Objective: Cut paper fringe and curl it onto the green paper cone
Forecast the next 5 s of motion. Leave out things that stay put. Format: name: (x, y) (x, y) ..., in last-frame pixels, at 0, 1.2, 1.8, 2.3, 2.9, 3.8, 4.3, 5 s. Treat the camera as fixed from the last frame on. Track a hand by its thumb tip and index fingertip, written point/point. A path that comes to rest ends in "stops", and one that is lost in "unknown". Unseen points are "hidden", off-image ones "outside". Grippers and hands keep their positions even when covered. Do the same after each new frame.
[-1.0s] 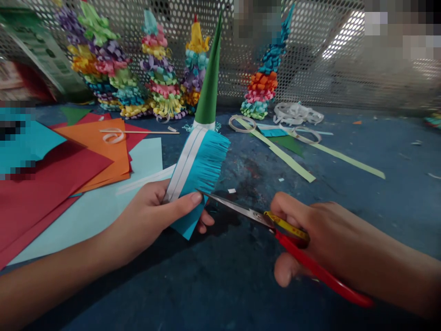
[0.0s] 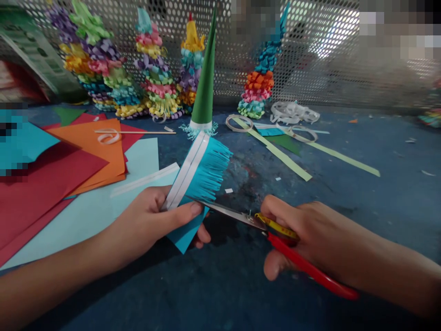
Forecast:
blue fringed paper strip: (197, 183) (196, 174) (197, 178) (194, 175) (198, 176) (198, 177) (195, 173) (196, 178)
red and yellow scissors: (267, 231) (270, 228) (270, 230) (272, 227) (277, 230) (274, 227) (277, 230) (275, 233)
left hand: (204, 208)/(201, 222) (203, 196)/(200, 201) (208, 204)/(205, 206) (203, 198)/(204, 207) (209, 203)/(194, 208) (210, 203)/(197, 209) (204, 198)/(192, 210) (206, 204)/(195, 211)
right hand: (270, 247)/(277, 232) (264, 253)/(282, 237) (264, 248)/(281, 234) (264, 276)/(284, 231) (256, 275)/(288, 239) (268, 246)/(282, 234) (261, 272)/(286, 241) (256, 261)/(282, 240)

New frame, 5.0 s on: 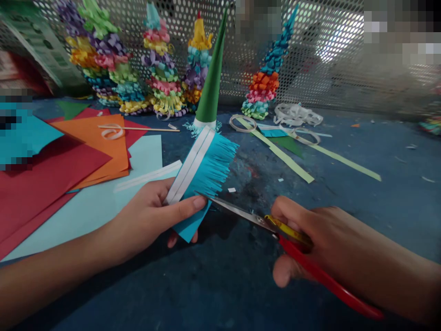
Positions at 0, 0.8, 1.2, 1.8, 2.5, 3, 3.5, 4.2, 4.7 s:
blue fringed paper strip: (201, 176) (203, 176) (200, 172) (204, 173) (204, 174) (199, 165) (199, 170) (203, 178) (202, 178)
left hand: (211, 201)/(199, 208) (213, 203)/(200, 212) (211, 203)/(199, 214) (214, 202)/(202, 206) (215, 207)/(198, 219) (207, 192)/(201, 207) (213, 201)/(204, 211) (216, 210)/(206, 224) (212, 208)/(205, 223)
right hand: (258, 260)/(285, 240) (260, 253)/(284, 243) (263, 275)/(289, 243) (273, 265)/(287, 241) (264, 254)/(280, 241) (263, 269)/(286, 241) (263, 267)/(285, 241) (255, 265)/(282, 241) (257, 276)/(286, 242)

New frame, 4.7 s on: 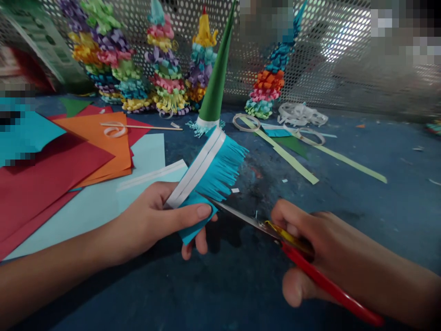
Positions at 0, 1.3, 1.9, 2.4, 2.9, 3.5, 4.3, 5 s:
red and yellow scissors: (280, 240) (282, 243) (277, 242) (277, 240) (281, 235) (277, 235) (276, 229) (278, 236)
left hand: (217, 209)/(209, 224) (216, 207)/(208, 224) (215, 200)/(211, 221) (214, 202)/(205, 221) (212, 200)/(207, 218) (212, 196)/(210, 212) (213, 202)/(212, 221) (215, 197)/(206, 210)
right hand: (261, 279)/(291, 245) (259, 278)/(287, 247) (256, 278)/(290, 251) (255, 260)/(286, 254) (284, 272)/(295, 264) (268, 264)/(287, 267) (272, 248)/(284, 253) (273, 270)/(290, 266)

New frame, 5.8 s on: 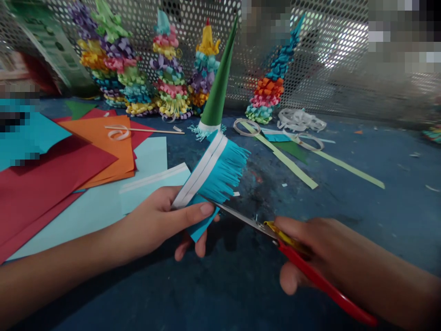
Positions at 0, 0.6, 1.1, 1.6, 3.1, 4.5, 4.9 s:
blue fringed paper strip: (210, 177) (206, 166) (210, 173) (211, 174) (210, 171) stops
red and yellow scissors: (278, 239) (284, 240) (286, 241) (282, 238) (283, 234) (292, 238) (289, 236)
left hand: (219, 205)/(212, 222) (213, 193)/(207, 211) (220, 202)/(206, 219) (213, 200)/(208, 221) (215, 199)/(208, 218) (215, 197)/(207, 220) (215, 198)/(211, 217)
right hand: (275, 261)/(288, 270) (271, 254)/(299, 278) (276, 251)/(293, 273) (271, 249)/(291, 270) (275, 248)/(292, 266) (289, 269)/(305, 279) (282, 250)/(303, 276)

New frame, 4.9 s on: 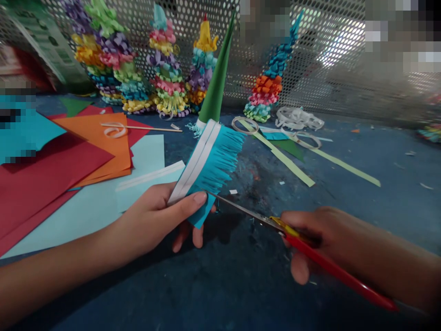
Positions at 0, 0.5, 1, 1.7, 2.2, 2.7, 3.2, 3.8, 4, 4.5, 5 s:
red and yellow scissors: (285, 234) (275, 234) (276, 236) (277, 239) (272, 235) (265, 232) (267, 239) (266, 234) (272, 243) (268, 239) (267, 237)
left hand: (212, 195)/(208, 215) (213, 197)/(208, 219) (207, 192)/(201, 208) (208, 197)/(202, 215) (206, 197)/(204, 217) (206, 192)/(204, 209) (211, 194)/(205, 209) (206, 195)/(206, 211) (205, 193)/(202, 212) (210, 194)/(209, 209) (206, 192)/(202, 208)
right hand: (278, 247)/(298, 272) (274, 260)/(283, 263) unknown

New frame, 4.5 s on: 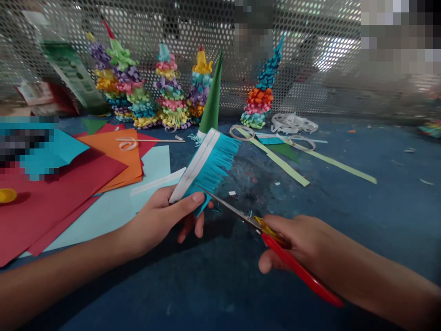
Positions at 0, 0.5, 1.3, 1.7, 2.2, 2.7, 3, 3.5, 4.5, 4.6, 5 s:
right hand: (259, 251)/(271, 259) (265, 260)/(278, 251) (261, 252)/(269, 255) (264, 258)/(276, 253) (262, 256)/(272, 254) (268, 268)/(279, 255) (264, 261)/(274, 255) (266, 250)/(272, 251) (263, 245)/(268, 250) (263, 245)/(270, 249) (263, 251)/(273, 254)

